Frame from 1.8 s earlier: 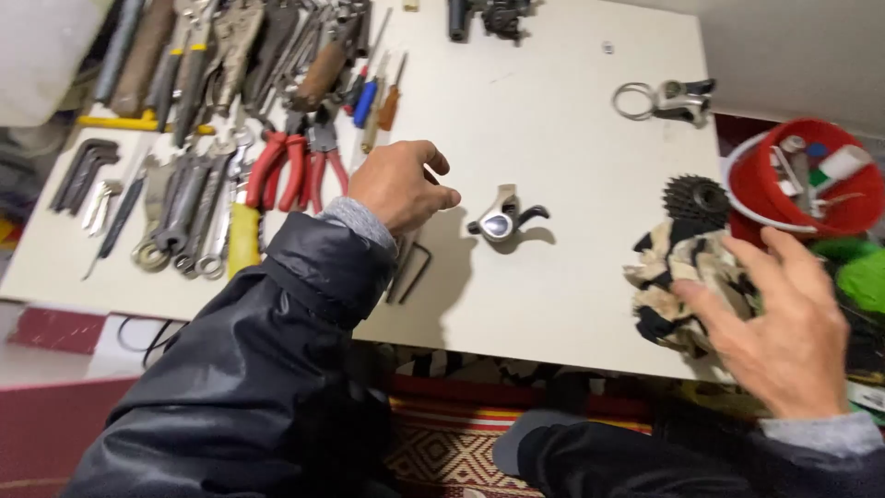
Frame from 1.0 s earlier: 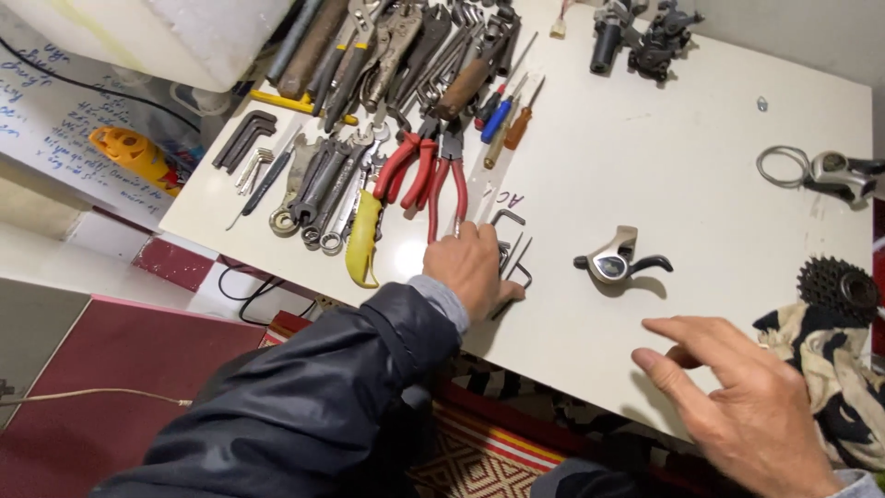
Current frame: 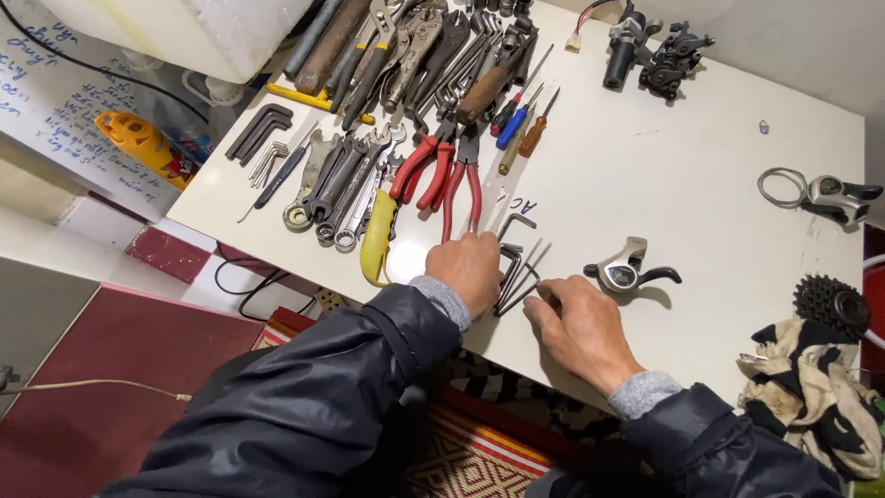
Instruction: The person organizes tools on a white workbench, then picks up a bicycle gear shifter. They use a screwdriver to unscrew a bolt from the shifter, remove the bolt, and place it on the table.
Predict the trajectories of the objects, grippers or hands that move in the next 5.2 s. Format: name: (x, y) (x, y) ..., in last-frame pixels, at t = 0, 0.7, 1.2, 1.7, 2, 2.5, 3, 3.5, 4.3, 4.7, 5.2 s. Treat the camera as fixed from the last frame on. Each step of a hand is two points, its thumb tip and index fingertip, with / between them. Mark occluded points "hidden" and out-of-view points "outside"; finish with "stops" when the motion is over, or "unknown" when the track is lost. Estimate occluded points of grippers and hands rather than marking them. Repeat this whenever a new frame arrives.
long silver hex keys: (505, 232) (486, 228) (476, 236) (479, 246) (449, 248) (299, 203) (229, 140) (240, 142) (215, 109) (219, 115) (209, 119)
left hand: (496, 276)/(481, 261) (487, 276)/(471, 247) (478, 276)/(467, 251) (475, 279)/(464, 261) (468, 268)/(464, 274) (374, 190)/(386, 189) (255, 159)/(253, 149) (261, 168)/(259, 153) (225, 137)/(224, 118) (219, 136)/(225, 122) (219, 144)/(222, 119)
right hand: (529, 301)/(538, 291) (501, 274)/(531, 268) (509, 280)/(537, 260) (513, 283)/(538, 263) (510, 279)/(535, 262) (517, 280)/(539, 267) (515, 278)/(536, 267) (516, 279)/(534, 268) (517, 281)/(536, 269) stops

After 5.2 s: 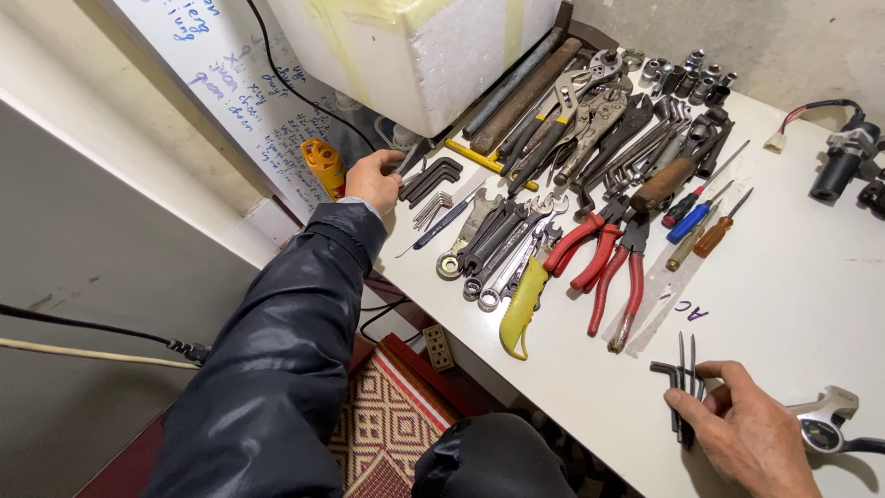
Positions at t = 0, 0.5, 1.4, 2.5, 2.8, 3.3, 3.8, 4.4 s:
long silver hex keys: (409, 162) (412, 179) (424, 180) (419, 194) (418, 193) (418, 186) (405, 160) (413, 165)
left hand: (396, 178)/(404, 157) (406, 180)/(414, 172) (421, 180)/(428, 182) (412, 192)/(407, 197) (416, 192)/(405, 196) (414, 183)/(412, 186) (401, 166)/(407, 155) (404, 170)/(414, 167)

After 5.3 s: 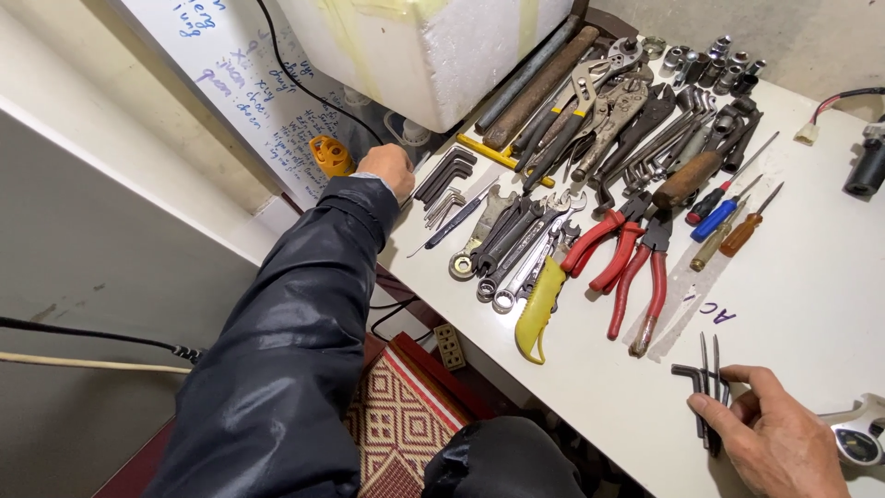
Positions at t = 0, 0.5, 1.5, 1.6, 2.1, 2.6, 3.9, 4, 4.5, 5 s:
long silver hex keys: (419, 166) (415, 167) (410, 198) (409, 200) (412, 175) (422, 166) (423, 172) (423, 171) (427, 168) (444, 151)
left hand: (400, 175)/(407, 179) (395, 167)/(408, 163) (412, 160)/(415, 166) (410, 167)/(420, 172) (384, 162)/(387, 164) (421, 175)/(414, 177) (421, 181)/(418, 176) (417, 179)/(419, 177) (417, 177)/(422, 170) (434, 165)/(438, 159)

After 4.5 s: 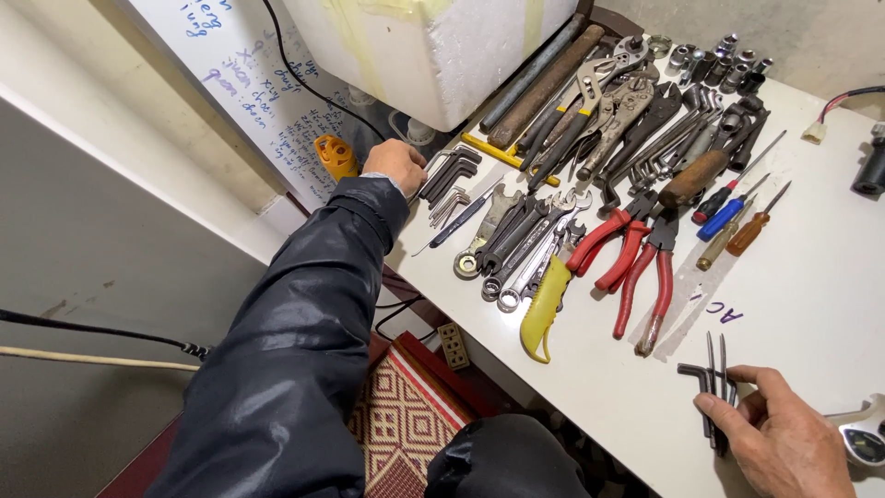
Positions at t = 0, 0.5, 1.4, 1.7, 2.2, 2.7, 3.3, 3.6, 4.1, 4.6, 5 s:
long silver hex keys: (430, 166) (447, 149) (440, 175) (438, 184) stops
bunch of black hex keys: (712, 400) (712, 400) (712, 400) (712, 400) (712, 400) (702, 392) (690, 402) (702, 400) (705, 397) (691, 402) (702, 397)
left hand: (420, 175)/(425, 168) (437, 163)/(441, 158) (486, 118)/(487, 106) (784, 404)/(787, 363) (740, 415)/(672, 387) (701, 378)/(692, 347) (670, 381)/(669, 358) (668, 380)/(669, 360) (678, 371)/(674, 360) (684, 388)/(682, 371) (700, 400)/(696, 375)
right hand: (699, 392)/(730, 382) (701, 395)/(728, 384) (734, 383)/(730, 375) (873, 456)/(870, 430) (776, 466)/(777, 455) (739, 412)/(746, 421) (755, 422)/(754, 427) (776, 423)/(776, 427) (798, 420)/(792, 381) (717, 442)/(716, 410) (728, 436)/(734, 394)

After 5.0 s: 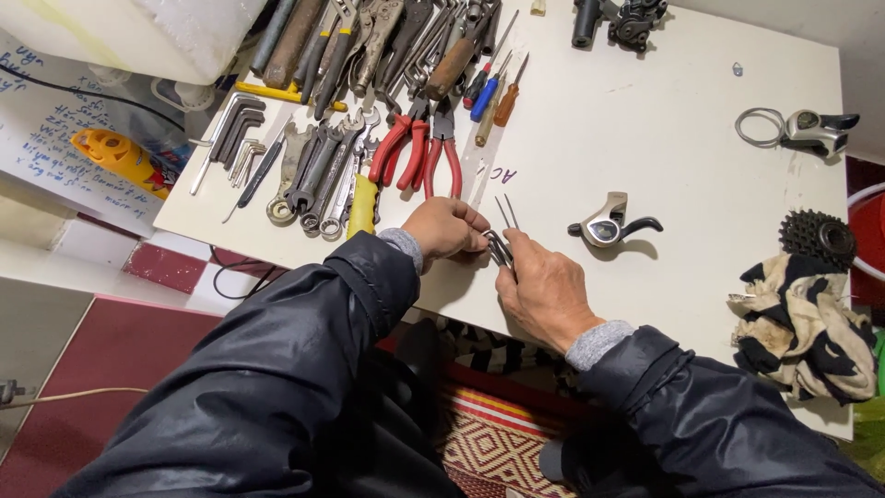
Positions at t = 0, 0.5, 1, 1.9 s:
bunch of black hex keys: (499, 250) (510, 247) (534, 228) (555, 201)
left hand: (493, 253)/(490, 236) (502, 234)/(511, 217) (518, 241)/(514, 224) (531, 216)/(527, 217)
right hand: (510, 269)/(506, 236) (499, 254)/(502, 249) (525, 220)/(529, 225) (535, 192)/(536, 204)

